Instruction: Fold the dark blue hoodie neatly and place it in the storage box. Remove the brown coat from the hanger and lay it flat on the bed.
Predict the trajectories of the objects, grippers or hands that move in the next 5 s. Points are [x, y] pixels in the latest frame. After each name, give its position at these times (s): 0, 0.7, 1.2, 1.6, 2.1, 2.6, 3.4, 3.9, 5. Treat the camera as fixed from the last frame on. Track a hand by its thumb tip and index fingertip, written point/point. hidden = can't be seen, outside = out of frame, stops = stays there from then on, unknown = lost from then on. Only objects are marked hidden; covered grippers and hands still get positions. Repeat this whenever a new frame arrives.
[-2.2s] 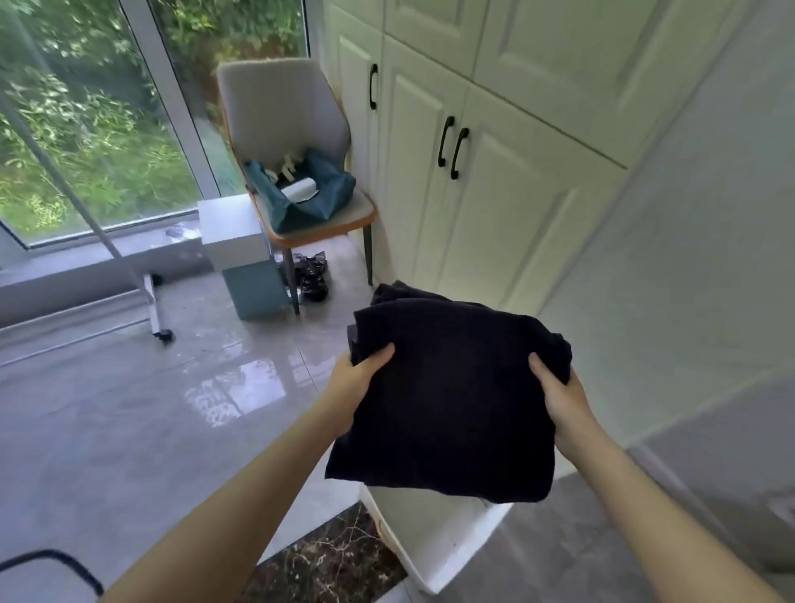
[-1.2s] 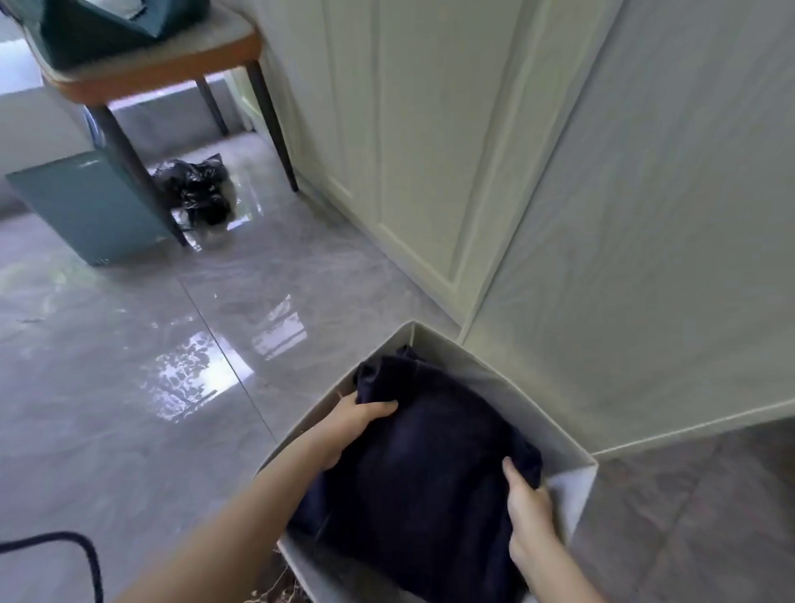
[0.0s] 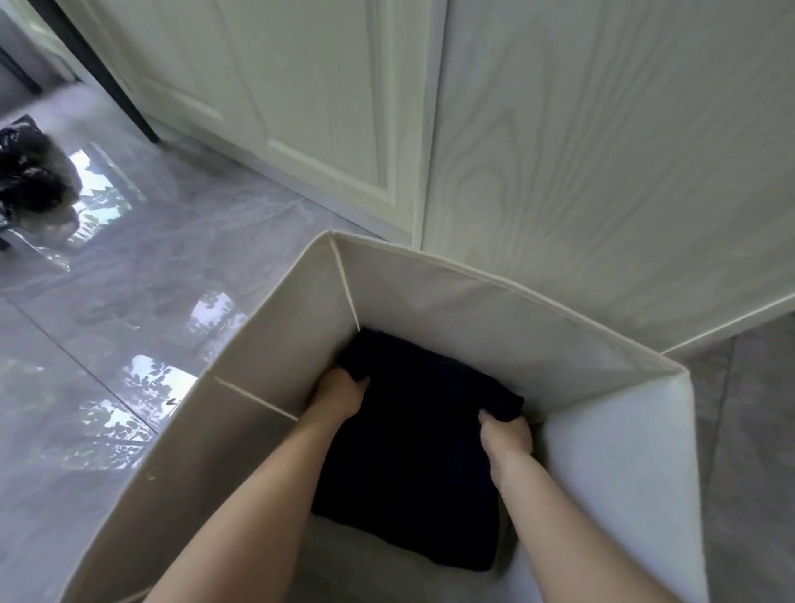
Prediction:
folded dark blue hoodie: [416, 448] [422, 459] [421, 450] [371, 510] [371, 510] hidden hidden hidden hidden
left hand: [367, 375]/[349, 383] [382, 416]/[388, 350] [344, 475]/[394, 379] [395, 383]/[390, 360] unknown
right hand: [479, 410]/[501, 415] [433, 454]/[459, 376] [436, 496]/[463, 408] [412, 408]/[432, 380] unknown

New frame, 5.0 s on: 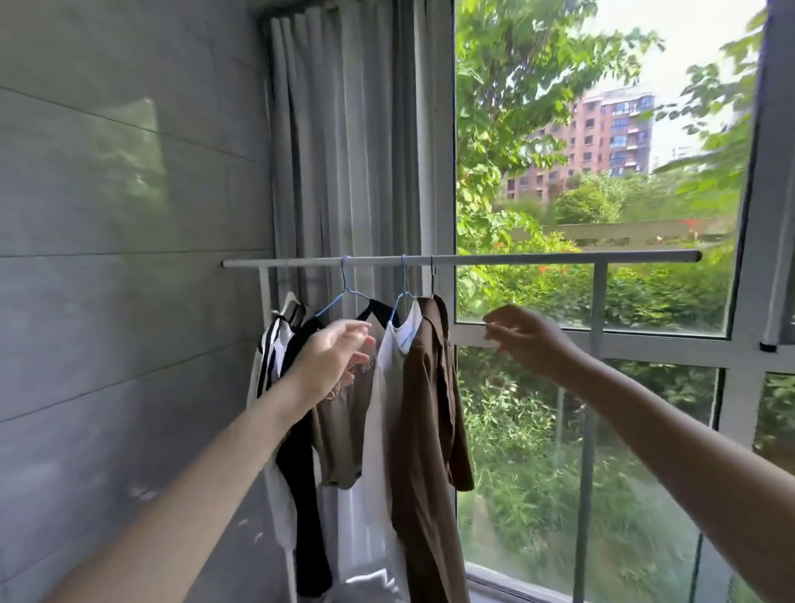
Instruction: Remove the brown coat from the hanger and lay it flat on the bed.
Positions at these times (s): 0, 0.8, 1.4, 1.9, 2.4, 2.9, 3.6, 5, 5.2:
brown coat: [426, 454] [427, 394] [406, 390] [403, 393] [388, 419] [320, 515] hidden hidden hidden
purple wire hanger: [434, 296] [434, 296] [426, 290] [420, 286] [411, 293] [324, 321] hidden hidden hidden
left hand: [362, 327]/[374, 327] [433, 315]/[425, 324] [414, 302]/[411, 311] [412, 297]/[409, 304] [395, 309]/[393, 316] [307, 341]/[270, 372] unknown
right hand: [485, 329]/[479, 324] [450, 296]/[448, 305] [425, 285]/[421, 284] [421, 283]/[408, 282] [414, 287]/[405, 283] [340, 305]/[319, 299] unknown

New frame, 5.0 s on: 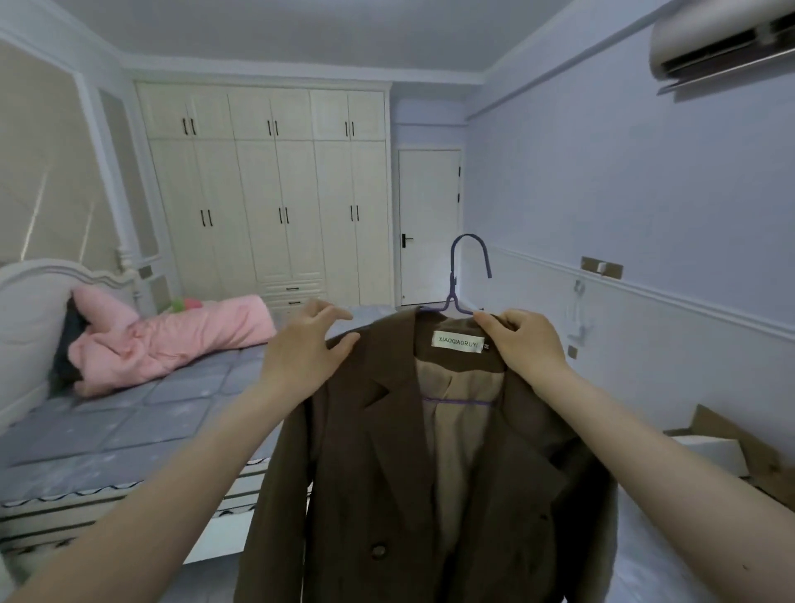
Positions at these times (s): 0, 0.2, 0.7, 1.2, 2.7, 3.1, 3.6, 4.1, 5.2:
brown coat: [435, 485] [440, 401] [403, 322] [347, 288] [321, 282] [322, 287] [319, 297] [318, 297] [303, 321]
purple wire hanger: [453, 342] [441, 292] [391, 253] [341, 232] [320, 252] [326, 260] [325, 268] [323, 268] [321, 302]
left hand: [354, 332]/[348, 316] [394, 293]/[384, 280] [389, 274]/[359, 241] [308, 260]/[306, 228] [287, 259]/[287, 250] [291, 263]/[294, 255] [268, 277]/[282, 273] [291, 270]/[291, 272] [280, 301]/[279, 302]
right hand: [476, 307]/[495, 342] [460, 266]/[481, 288] [402, 235]/[410, 251] [349, 219]/[352, 232] [328, 243]/[329, 249] [322, 248]/[326, 257] [325, 256]/[327, 261] [328, 254]/[325, 262] [321, 293]/[320, 294]

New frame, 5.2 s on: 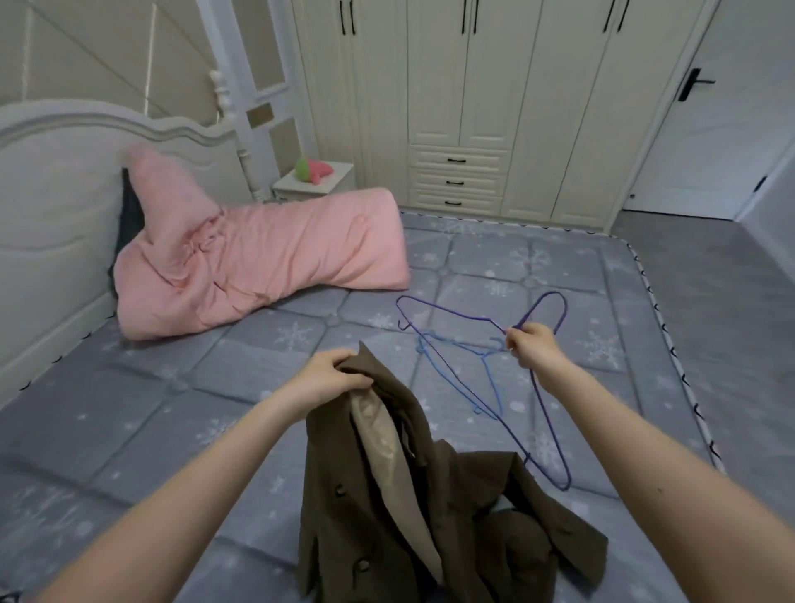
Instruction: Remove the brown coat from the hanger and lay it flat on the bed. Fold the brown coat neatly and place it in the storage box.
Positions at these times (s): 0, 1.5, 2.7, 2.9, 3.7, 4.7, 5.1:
brown coat: [422, 504] [413, 421] outside hidden outside [441, 524] [436, 531]
purple wire hanger: [503, 373] hidden hidden hidden hidden [446, 383] [446, 383]
left hand: [371, 379]/[370, 372] [393, 268]/[388, 266] unknown
right hand: [509, 333]/[508, 343] [428, 357]/[433, 338] unknown

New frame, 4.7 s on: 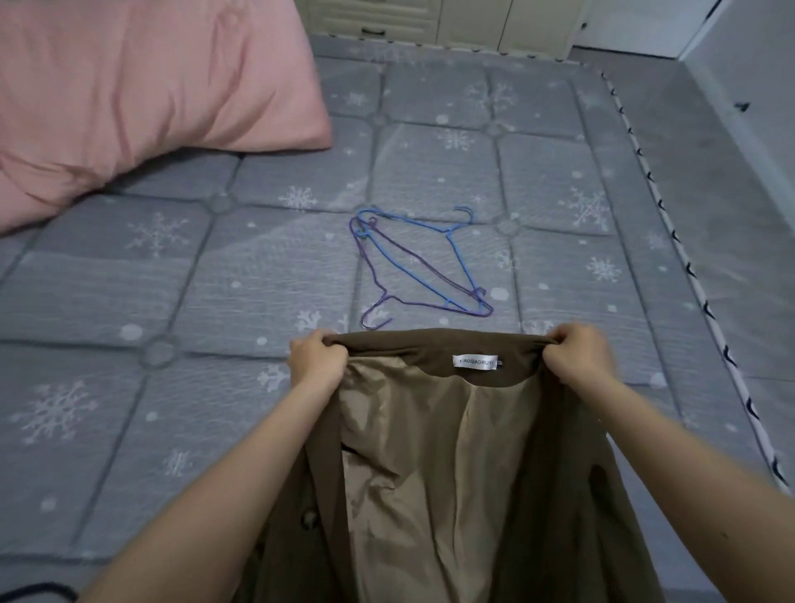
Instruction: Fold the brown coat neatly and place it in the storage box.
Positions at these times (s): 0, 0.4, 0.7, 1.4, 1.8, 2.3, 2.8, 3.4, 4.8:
brown coat: [441, 491] [428, 491] [404, 497] [395, 554] [401, 558] [421, 589] [439, 566] [450, 570] hidden
left hand: [331, 353]/[340, 334] [366, 358]/[349, 337] [329, 398]/[324, 386] outside outside outside outside outside unknown
right hand: [556, 355]/[538, 351] [499, 357]/[501, 351] [445, 377]/[440, 379] [351, 405]/[365, 391] [351, 399]/[353, 397] [400, 418]/[407, 422] [466, 449]/[460, 448] [437, 462]/[442, 459] unknown

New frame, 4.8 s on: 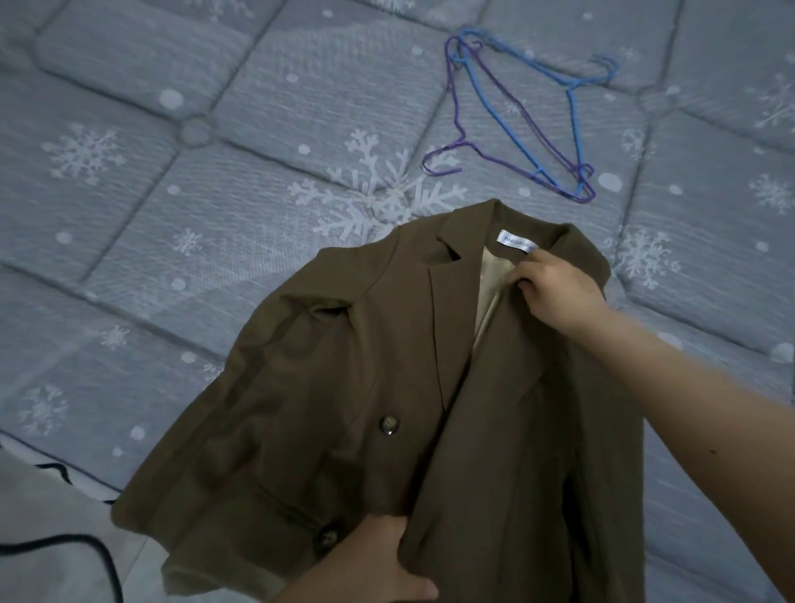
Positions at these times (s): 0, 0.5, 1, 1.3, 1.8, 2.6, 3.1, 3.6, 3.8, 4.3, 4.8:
brown coat: hidden hidden hidden [437, 444] [440, 456] [442, 463] [478, 506] [473, 485] [477, 483] [496, 501] [389, 385]

